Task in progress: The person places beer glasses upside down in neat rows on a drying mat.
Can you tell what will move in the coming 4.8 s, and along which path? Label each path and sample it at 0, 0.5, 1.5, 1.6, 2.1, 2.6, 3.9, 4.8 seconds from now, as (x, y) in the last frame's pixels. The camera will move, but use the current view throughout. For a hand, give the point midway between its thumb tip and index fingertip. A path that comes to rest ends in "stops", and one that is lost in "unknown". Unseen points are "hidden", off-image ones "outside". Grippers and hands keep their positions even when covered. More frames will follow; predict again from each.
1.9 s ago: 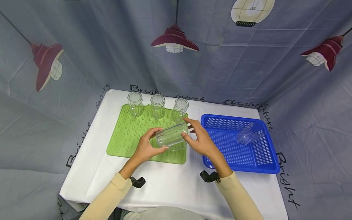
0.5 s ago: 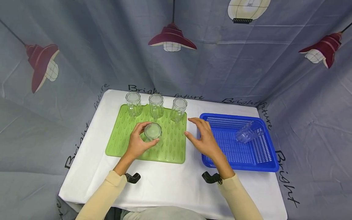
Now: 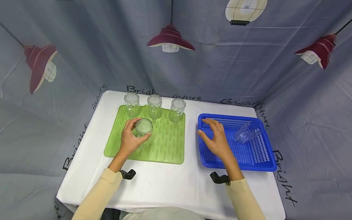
clear glass beer mug: (144, 130) (140, 127) (138, 120) stops
left hand: (151, 127) (146, 123) (143, 116) (144, 115) (144, 115) (143, 114) (141, 116) (120, 131)
right hand: (205, 126) (227, 123) (252, 125) (253, 125) (256, 125) stops

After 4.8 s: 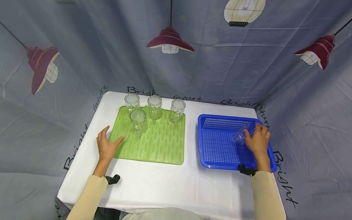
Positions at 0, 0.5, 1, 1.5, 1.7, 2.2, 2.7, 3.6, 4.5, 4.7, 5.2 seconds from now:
clear glass beer mug: (243, 134) (243, 134) (243, 134) (243, 133) (243, 134) (241, 133) (236, 132) (224, 128) (216, 126) (213, 126) (208, 126)
left hand: (120, 131) (123, 136) stops
right hand: (258, 127) (257, 127) (257, 126) (257, 127) (256, 127) (254, 126) (247, 124) (232, 121) (224, 120) (221, 119) (215, 119)

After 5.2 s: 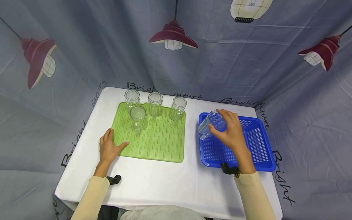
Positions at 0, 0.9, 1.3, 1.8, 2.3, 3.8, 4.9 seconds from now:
clear glass beer mug: (210, 125) (199, 123) (195, 124) (192, 125) (188, 126) (177, 124) (170, 132)
left hand: (124, 136) (124, 136) (123, 137) (123, 140) (129, 138) (168, 135) (171, 138)
right hand: (218, 119) (204, 117) (200, 118) (195, 119) (192, 120) (180, 120) (171, 130)

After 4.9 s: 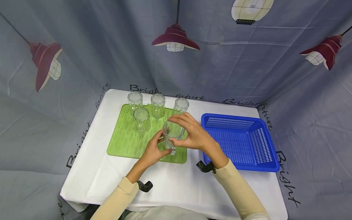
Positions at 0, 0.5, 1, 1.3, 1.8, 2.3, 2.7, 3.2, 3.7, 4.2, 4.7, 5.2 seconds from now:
clear glass beer mug: (173, 133) (172, 135) (172, 135) (171, 135) (174, 134) (169, 138) (164, 141) (165, 139) (165, 134) (166, 126) stops
left hand: (174, 139) (175, 143) (172, 140) (170, 140) (169, 139) (167, 135) (168, 136) (170, 135) (170, 129) (172, 122) stops
right hand: (174, 131) (174, 132) (178, 129) (185, 128) (191, 128) (189, 133) (190, 132) (192, 133) (200, 134) (208, 139) (206, 142) (206, 142)

